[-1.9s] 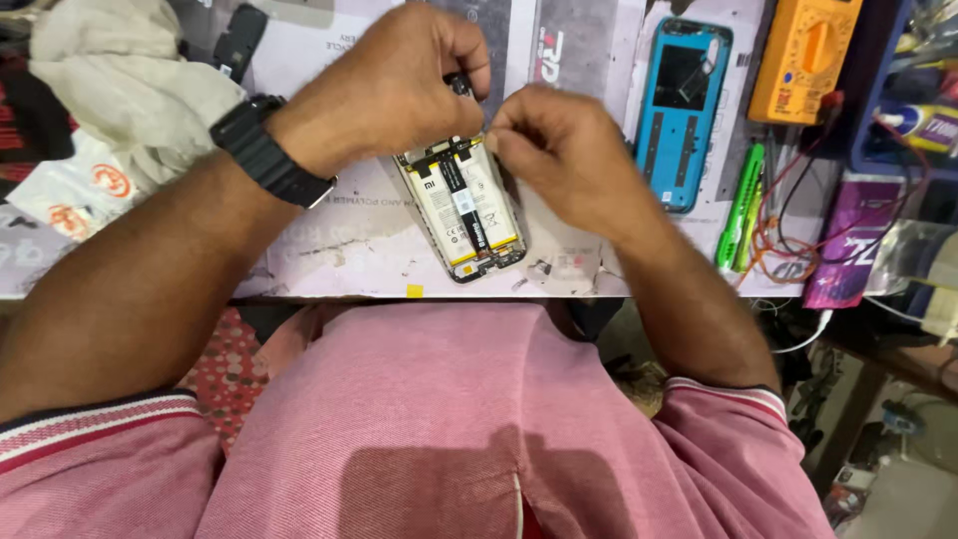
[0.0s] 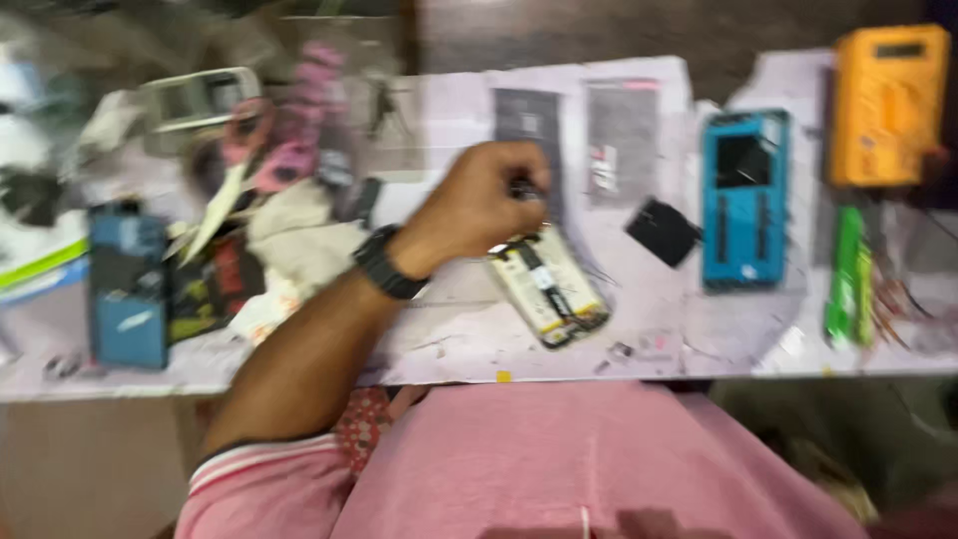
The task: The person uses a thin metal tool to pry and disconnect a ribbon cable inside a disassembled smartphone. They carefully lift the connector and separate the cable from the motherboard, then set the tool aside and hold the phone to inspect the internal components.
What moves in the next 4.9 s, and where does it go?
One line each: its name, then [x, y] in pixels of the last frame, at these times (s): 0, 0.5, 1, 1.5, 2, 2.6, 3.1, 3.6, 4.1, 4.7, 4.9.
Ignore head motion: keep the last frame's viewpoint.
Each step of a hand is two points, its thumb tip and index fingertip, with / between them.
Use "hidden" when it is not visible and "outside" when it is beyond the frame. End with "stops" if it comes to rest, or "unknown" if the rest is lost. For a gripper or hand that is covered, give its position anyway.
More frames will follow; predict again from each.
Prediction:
opened smartphone with exposed battery: [536, 269] [558, 255] [558, 282] [584, 268] [587, 272] [598, 269] [598, 266] [585, 281] stops
thin black antenna cable: hidden hidden [606, 279] [632, 277] [641, 290] [647, 282] [643, 286] [639, 290] [644, 311] [648, 304] [655, 306]
left hand: [544, 209]/[541, 194] [556, 193]/[547, 175] [560, 227]/[558, 213] [585, 217]/[582, 204] [588, 222]/[586, 207] [595, 223]/[594, 207] [598, 215]/[594, 199] [592, 234]/[589, 218] stops

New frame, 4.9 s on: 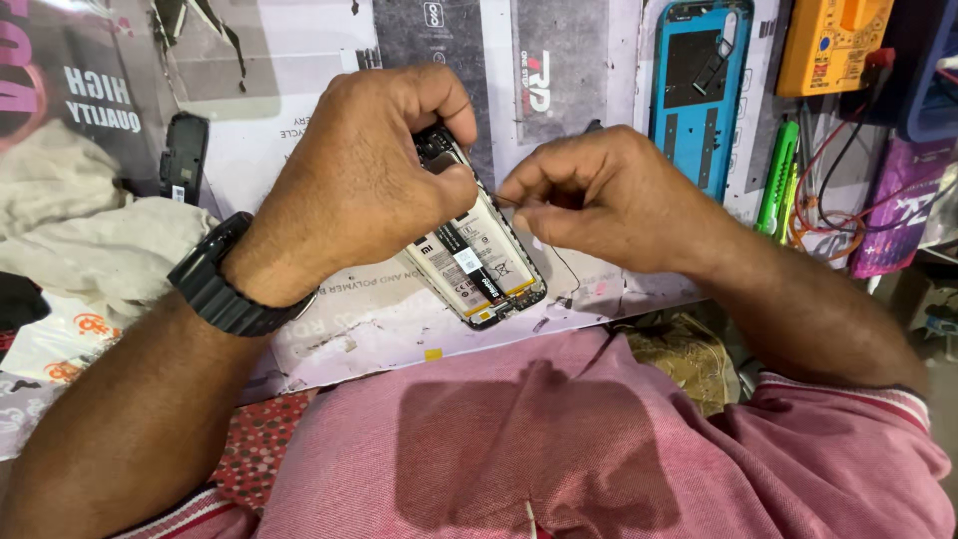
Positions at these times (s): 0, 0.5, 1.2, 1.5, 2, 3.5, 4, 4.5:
thin black antenna cable: [548, 246] [538, 231] [553, 234] [542, 227] [534, 229] stops
left hand: [459, 166]/[456, 146] [462, 172]/[455, 147] [453, 172]/[460, 143] [455, 177]/[459, 147] [445, 155]/[442, 127] [448, 165]/[442, 138] stops
right hand: [520, 223]/[503, 209] [498, 200]/[492, 194] [496, 195]/[499, 199] [492, 187]/[496, 193] [486, 186]/[488, 188] stops

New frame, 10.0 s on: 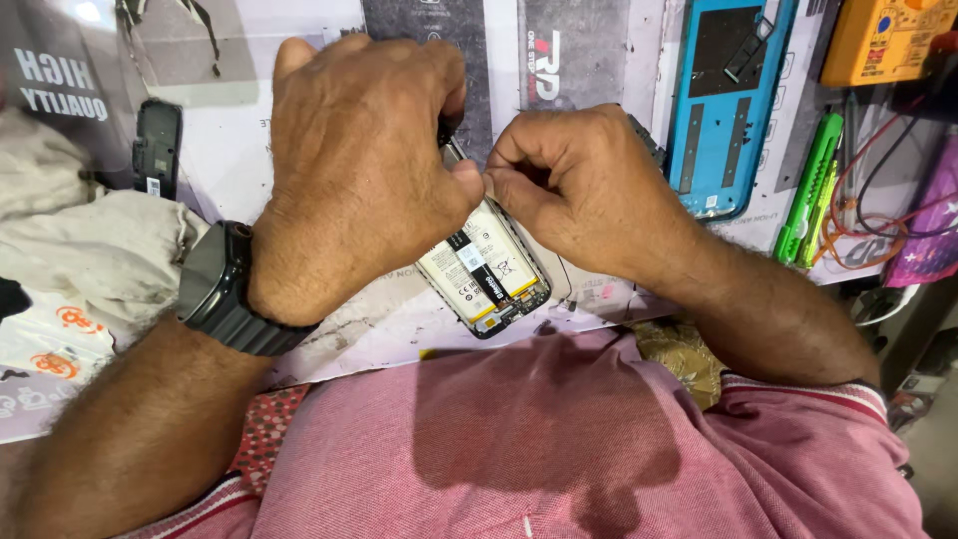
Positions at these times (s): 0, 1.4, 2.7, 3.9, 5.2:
left hand: [463, 162]/[445, 123] [460, 158]/[443, 124] [463, 158]/[444, 121] [429, 168]/[441, 123] [461, 164]/[439, 124]

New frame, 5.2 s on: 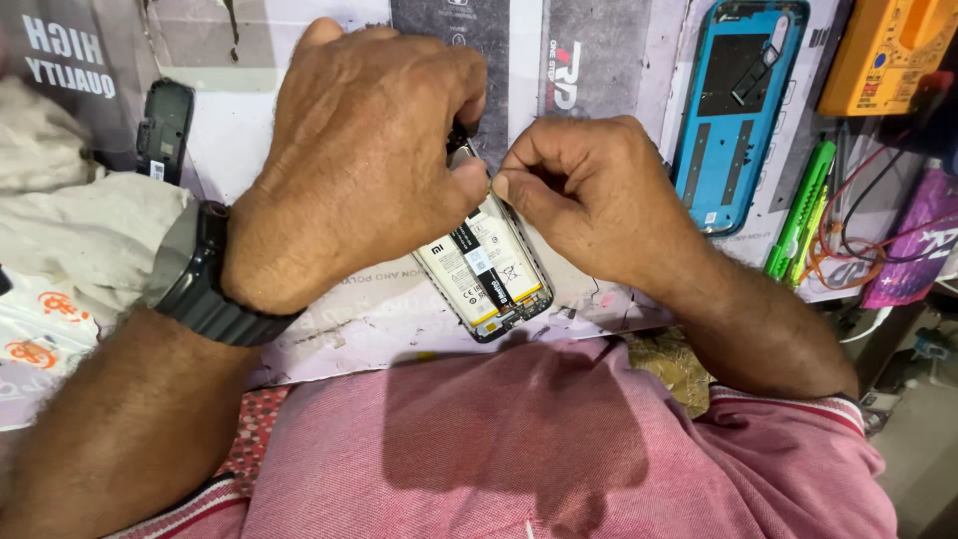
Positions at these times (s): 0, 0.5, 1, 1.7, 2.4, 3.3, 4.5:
opened smartphone with exposed battery: [467, 237] [472, 250] [479, 252] [466, 251] [473, 256] [495, 238] [498, 240]
thin black antenna cable: [564, 244] [558, 247] [580, 231] [566, 246] [549, 263] [581, 229] [587, 230]
left hand: [474, 168]/[455, 128] [470, 163]/[458, 130] [444, 194]/[472, 131] [412, 187]/[470, 148] [452, 204]/[479, 186] [477, 167]/[503, 166] [496, 170]/[510, 149]
right hand: [504, 179]/[512, 190] [505, 181]/[515, 188] [509, 173]/[514, 183] [497, 251]/[509, 241] [512, 231]/[519, 226] [534, 184]/[533, 181] [534, 177]/[542, 175]

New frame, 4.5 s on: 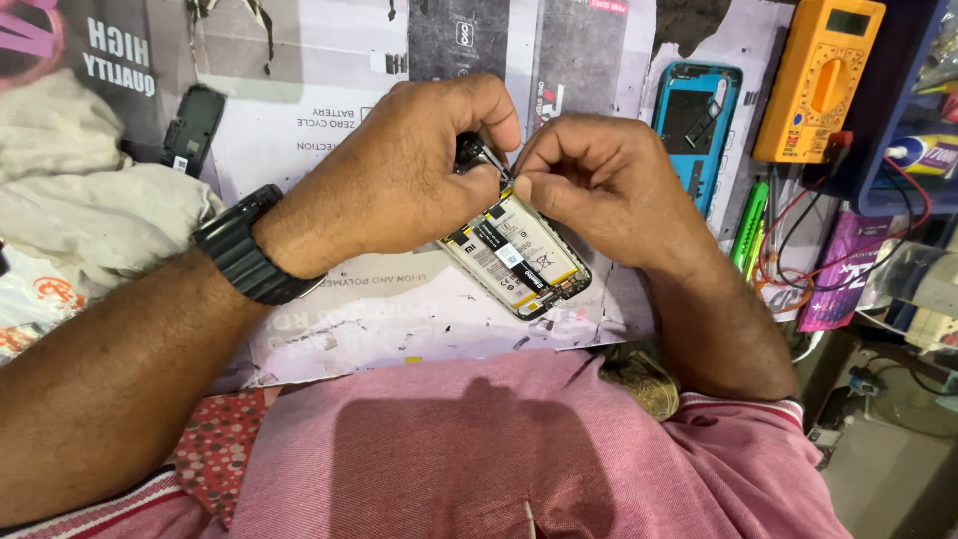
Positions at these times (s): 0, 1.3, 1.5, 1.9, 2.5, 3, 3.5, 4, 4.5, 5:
thin black antenna cable: [569, 232] [572, 242] [571, 244] [573, 250] [574, 256] [548, 256] stops
left hand: [493, 174]/[506, 156] [494, 174]/[488, 148] [491, 172]/[487, 150] [490, 170]/[484, 148] [487, 170]/[483, 146] [477, 171]/[482, 147] [476, 170]/[481, 154] stops

